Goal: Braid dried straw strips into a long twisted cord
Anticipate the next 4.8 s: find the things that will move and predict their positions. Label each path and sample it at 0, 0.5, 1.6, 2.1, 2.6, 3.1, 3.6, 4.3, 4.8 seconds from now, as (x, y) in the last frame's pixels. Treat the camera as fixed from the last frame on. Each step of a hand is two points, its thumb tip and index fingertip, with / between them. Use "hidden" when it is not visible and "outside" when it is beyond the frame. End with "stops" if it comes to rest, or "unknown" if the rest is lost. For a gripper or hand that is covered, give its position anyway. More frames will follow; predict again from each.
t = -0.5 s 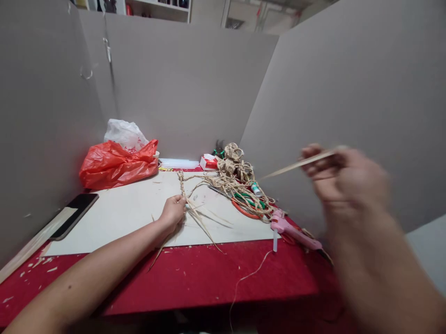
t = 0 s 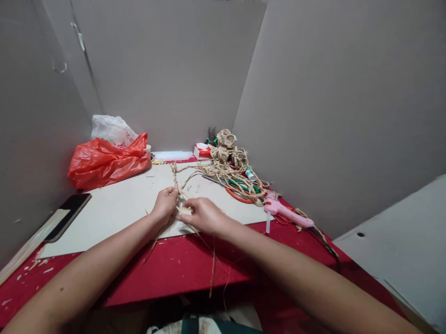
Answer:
braided straw cord: (177, 187) (174, 198) (182, 184) stops
right hand: (181, 214)/(188, 215) (149, 172)/(157, 181) (188, 193)/(194, 196) (188, 192)/(191, 198) (186, 195)/(186, 198) (184, 198)/(185, 204) (180, 204)/(183, 205) (178, 195)/(180, 202) (184, 195)/(188, 205)

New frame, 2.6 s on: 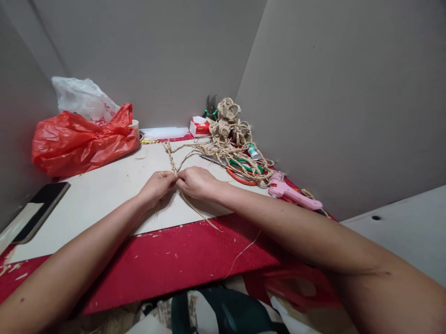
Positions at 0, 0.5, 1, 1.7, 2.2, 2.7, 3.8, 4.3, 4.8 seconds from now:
left hand: (177, 179)/(171, 186) (179, 181)/(177, 188) (177, 180)/(171, 184) (179, 176)/(175, 183) (178, 180)/(177, 189) (176, 184)/(178, 191) (187, 221)/(191, 220) (174, 175)/(174, 182) (173, 181)/(174, 188)
right hand: (179, 181)/(180, 184) (177, 184)/(178, 192) (173, 191)/(177, 192) (169, 182)/(172, 190) (176, 181)/(182, 193) (177, 182)/(182, 185) (175, 183)/(179, 185) (174, 179)/(181, 181) (177, 183)/(178, 190)

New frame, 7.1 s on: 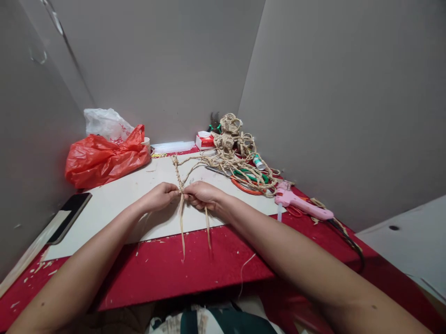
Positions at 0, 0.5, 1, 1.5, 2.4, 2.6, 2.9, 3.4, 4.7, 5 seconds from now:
left hand: (181, 194)/(179, 201) (191, 222)/(197, 224) unknown

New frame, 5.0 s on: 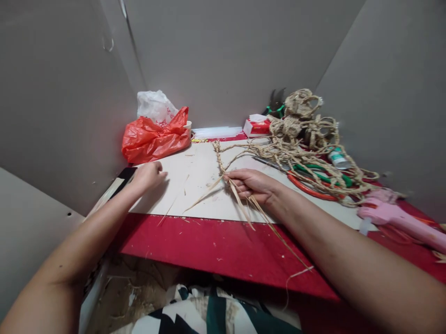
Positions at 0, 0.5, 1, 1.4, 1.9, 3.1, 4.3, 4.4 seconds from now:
wide dried straw strip: (107, 196) (101, 207) (123, 198) (202, 206) (218, 210) (215, 220) (132, 166) (126, 162)
left hand: (164, 174)/(160, 173) (127, 189)/(123, 188) (142, 182)/(140, 181) (215, 172)/(216, 167) (223, 173)/(220, 170) (223, 182)/(221, 173) unknown

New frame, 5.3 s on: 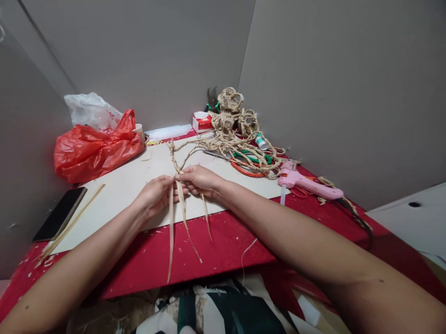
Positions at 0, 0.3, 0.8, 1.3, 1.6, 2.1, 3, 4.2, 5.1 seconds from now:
left hand: (175, 180)/(175, 181) (179, 183)/(176, 185) (173, 182)/(169, 184) (171, 181)/(168, 183) (176, 184)/(171, 185) (177, 183)/(173, 179) (180, 186)/(179, 182) (182, 189)/(184, 185) (174, 186)/(173, 189)

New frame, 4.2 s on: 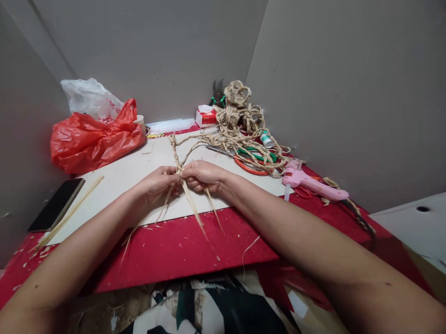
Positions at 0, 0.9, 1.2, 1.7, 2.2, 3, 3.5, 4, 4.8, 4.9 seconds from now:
left hand: (184, 183)/(186, 179) (176, 180)/(175, 183) (177, 176)/(175, 184) (180, 175)/(179, 184) (182, 173)/(178, 179) (181, 177)/(168, 181) (180, 173)/(181, 177) (184, 178)/(182, 184) (183, 198)/(186, 194) (187, 203)/(189, 205)
right hand: (179, 179)/(189, 176) (178, 180)/(189, 177) (179, 182)/(189, 179) (179, 177)/(186, 179) (182, 174)/(183, 179) (182, 182)/(183, 191) (188, 154)/(191, 165) (178, 175)/(189, 181) (178, 181)/(184, 180) (179, 180)/(180, 181)

